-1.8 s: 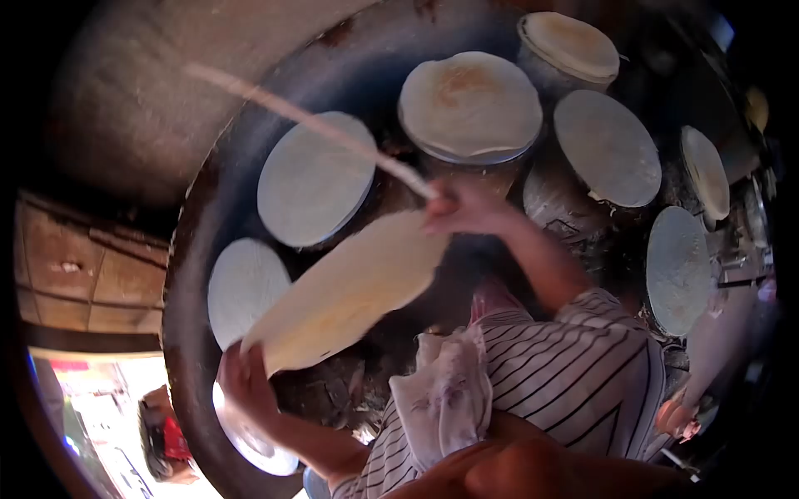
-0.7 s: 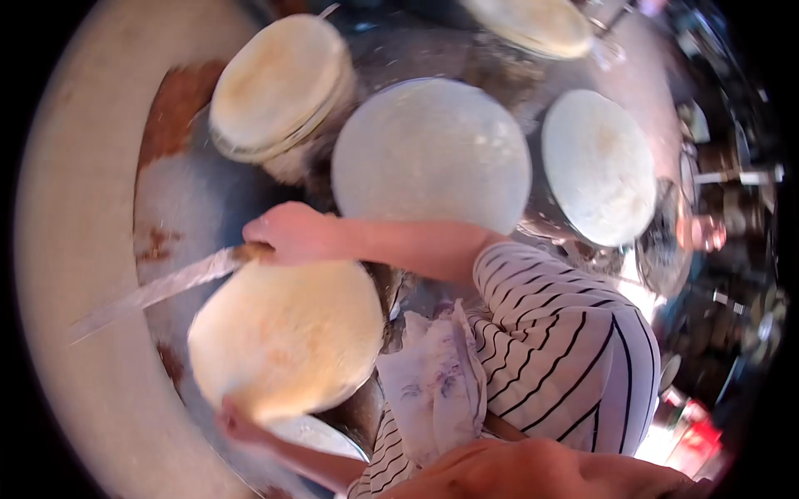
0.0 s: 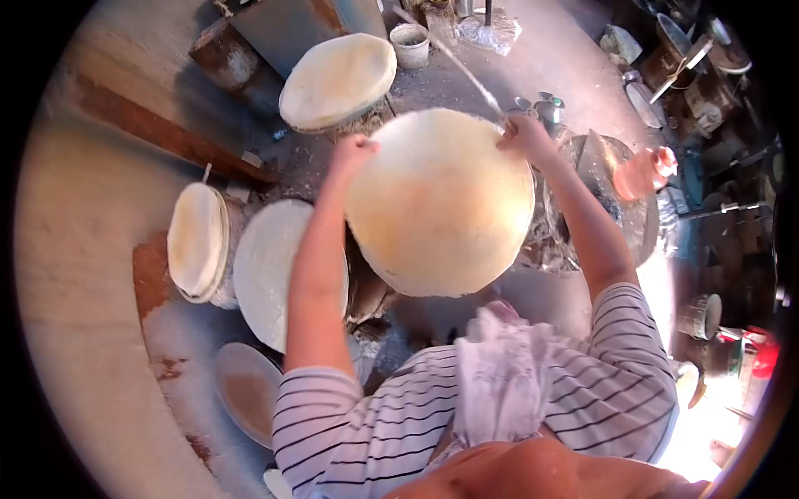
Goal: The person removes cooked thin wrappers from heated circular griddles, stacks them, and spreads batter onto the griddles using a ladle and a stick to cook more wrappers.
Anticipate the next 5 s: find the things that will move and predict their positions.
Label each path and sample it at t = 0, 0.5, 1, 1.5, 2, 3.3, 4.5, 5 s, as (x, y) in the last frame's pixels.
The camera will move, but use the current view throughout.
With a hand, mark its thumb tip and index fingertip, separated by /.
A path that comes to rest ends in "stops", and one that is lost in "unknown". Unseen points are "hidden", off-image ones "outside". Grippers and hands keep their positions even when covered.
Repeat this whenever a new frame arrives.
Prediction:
large thin cooked wrapper: (441, 202) (445, 212) (448, 213) (443, 232) (320, 40) hidden hidden hidden
long flat spreading stick: (462, 69) (447, 85) (450, 61) (579, 55) outside hidden outside outside
metal ladle: hidden hidden hidden hidden hidden hidden (582, 488) (563, 489)
left hand: (379, 147)/(372, 149) (402, 127)/(398, 124) (391, 145)/(377, 150) (313, 207)/(306, 194) (245, 68)/(243, 64) outside (582, 488)/(585, 485) (562, 490)/(559, 491)
right hand: (503, 145)/(513, 138) (506, 130)/(509, 126) (515, 138)/(522, 131) (543, 158)/(577, 147) (368, 16)/(375, 14) (295, 398)/(290, 401) outside outside/(547, 498)

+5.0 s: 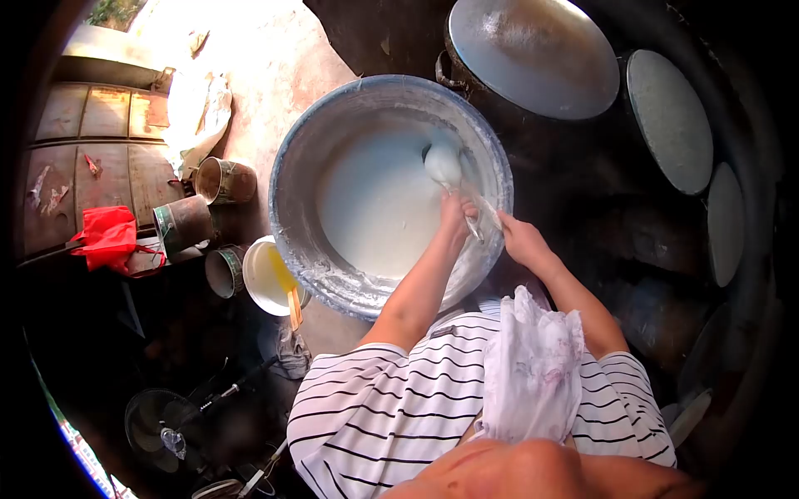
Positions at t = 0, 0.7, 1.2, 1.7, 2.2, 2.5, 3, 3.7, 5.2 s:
long flat spreading stick: (482, 202) (635, 248) (544, 237) (731, 382) (670, 406) (676, 398) (689, 403) (705, 386) (715, 360)
metal ladle: (454, 190) (191, 381) (417, 233) (744, 370) (705, 412) (709, 401) (723, 371) (731, 332) (725, 369)
left hand: (456, 189)/(459, 186) (142, 356)/(268, 421) (395, 273)/(424, 248) (730, 371)/(719, 377) (706, 408)/(705, 404) (708, 400)/(707, 397) (723, 369)/(722, 368) (731, 327)/(729, 326) (720, 370)/(715, 381)
right hand: (503, 227)/(499, 214) (647, 323)/(635, 242) (571, 306)/(556, 280) (693, 405)/(706, 391) (658, 404)/(659, 404) (664, 393)/(667, 398) (673, 399)/(679, 400) (688, 387)/(693, 386) (698, 380)/(703, 375)

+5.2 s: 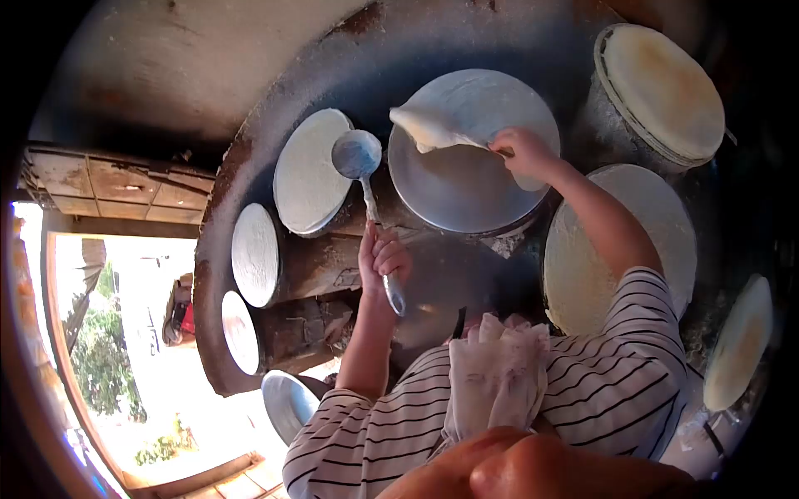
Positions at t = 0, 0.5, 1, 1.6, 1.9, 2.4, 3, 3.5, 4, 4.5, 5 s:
long flat spreading stick: (456, 137) (463, 153) (478, 170) (393, 227) (416, 244) (443, 231) (480, 211) (509, 221) (452, 235) (466, 224) (555, 473)
metal ladle: (370, 202) (349, 222) (398, 221) (322, 242) (276, 272) (275, 275) (409, 221) (400, 208) (420, 247) (344, 262) outside
left hand: (369, 221)/(370, 246) (358, 247)/(352, 227) (396, 235)/(391, 258) (320, 244)/(313, 266) (279, 278)/(274, 297) (279, 284)/(275, 301) (407, 227)/(393, 248) (406, 206)/(385, 221) (430, 249)/(421, 259) (335, 259)/(327, 276) outside
right hand: (507, 160)/(494, 151) (545, 155)/(525, 147) (552, 183)/(535, 170) (401, 254)/(407, 239) (406, 266)/(420, 256) (448, 301)/(459, 288) (490, 246)/(494, 229) (513, 270)/(519, 257) (456, 280)/(463, 267) (480, 271)/(487, 254) (507, 481)/(526, 478)

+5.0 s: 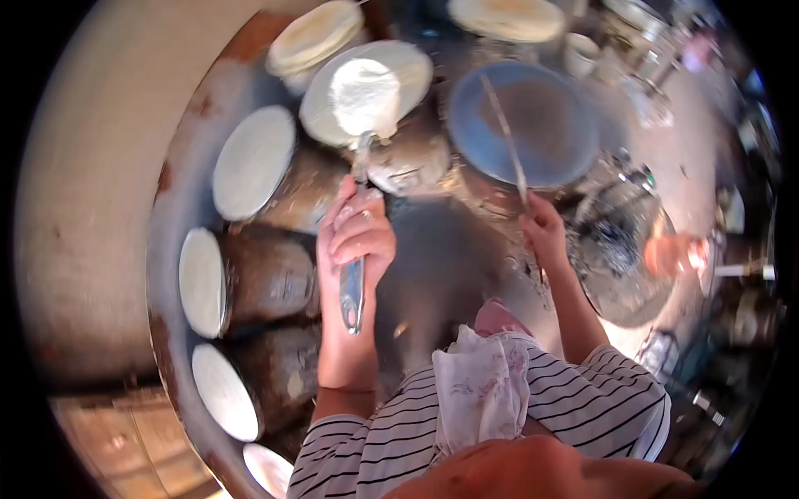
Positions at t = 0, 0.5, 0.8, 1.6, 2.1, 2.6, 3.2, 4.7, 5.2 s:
long flat spreading stick: (512, 150) (598, 179) (597, 147) (551, 94) (534, 86) (523, 90) (522, 78) (481, 168) (522, 203)
metal ladle: (361, 168) (596, 137) (573, 99) (483, 88) (471, 108) (514, 145) (535, 175) (384, 133) (385, 155)
left hand: (347, 177)/(336, 209) (592, 135)/(587, 149) (575, 107)/(574, 106) (487, 110)/(481, 90) (487, 134)/(468, 117) (522, 185)/(508, 158) (530, 215)/(530, 183) (390, 173)/(386, 135) (393, 187)/(384, 148)
right hand: (523, 218)/(527, 196) (580, 226)/(586, 212) (577, 199)/(587, 184) (555, 139)/(553, 128) (558, 138)/(549, 127) (568, 122)/(557, 113) (569, 108)/(557, 100) (469, 212)/(475, 199) (524, 252)/(523, 244)

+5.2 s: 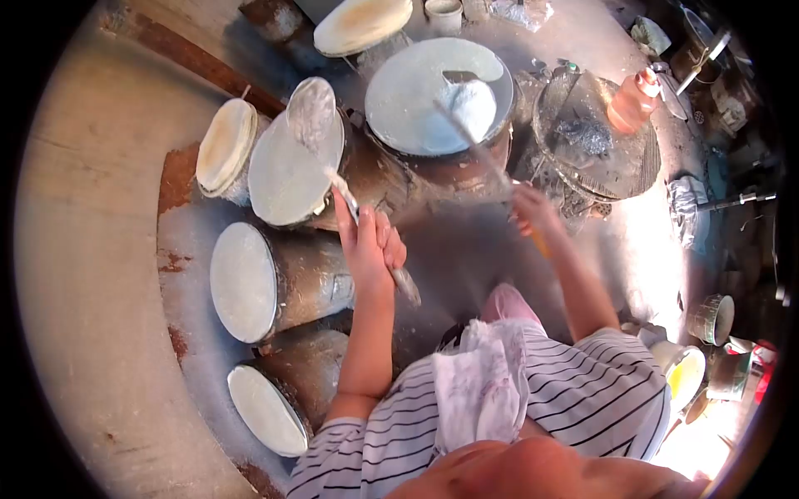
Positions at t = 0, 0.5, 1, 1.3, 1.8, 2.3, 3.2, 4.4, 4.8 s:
long flat spreading stick: (483, 156) (539, 135) (517, 80) (501, 74) (481, 102) (461, 327) outside outside outside
metal ladle: (342, 190) (443, 71) (466, 55) (447, 58) (483, 82) (383, 293) outside outside outside
left hand: (366, 210)/(338, 185) (470, 93)/(440, 77) (484, 69)/(457, 64) (456, 62)/(453, 64) (487, 85)/(496, 101) (409, 319)/(440, 335) outside outside outside
right hand: (514, 194)/(509, 189) (555, 134)/(545, 133) (547, 103)/(538, 92) (536, 85)/(526, 80) (517, 119)/(508, 110) (500, 168)/(483, 167) outside outside outside

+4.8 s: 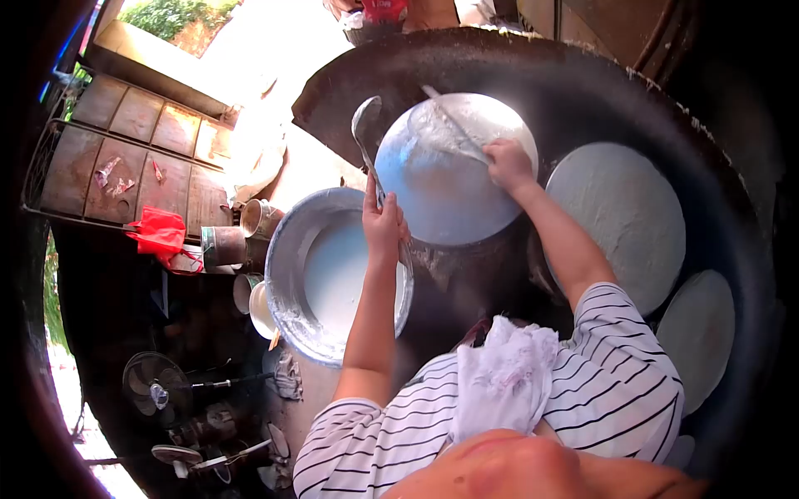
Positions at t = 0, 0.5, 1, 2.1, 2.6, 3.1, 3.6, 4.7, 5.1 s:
long flat spreading stick: (459, 127) (439, 122) (411, 160) (481, 218) (429, 261) (479, 253) (516, 190) (471, 235) (454, 252)
metal ladle: (372, 171) (352, 170) (342, 177) (319, 194) (245, 254) (273, 249) (402, 183) (428, 200) (348, 229)
left hand: (392, 194)/(371, 174) (375, 196)/(353, 179) (366, 197)/(341, 181) (342, 228)/(316, 194) (265, 284)/(246, 248) (291, 285)/(277, 245) (410, 240)/(397, 191) (439, 199)/(433, 212) (339, 231)/(334, 258)
right hand: (496, 160)/(484, 151) (487, 144)/(478, 142) (468, 164)/(460, 161) (511, 286)/(507, 271) (422, 293)/(429, 287) (482, 295)/(485, 284) (525, 237)/(529, 226) (477, 283)/(475, 272) (463, 287)/(470, 273)

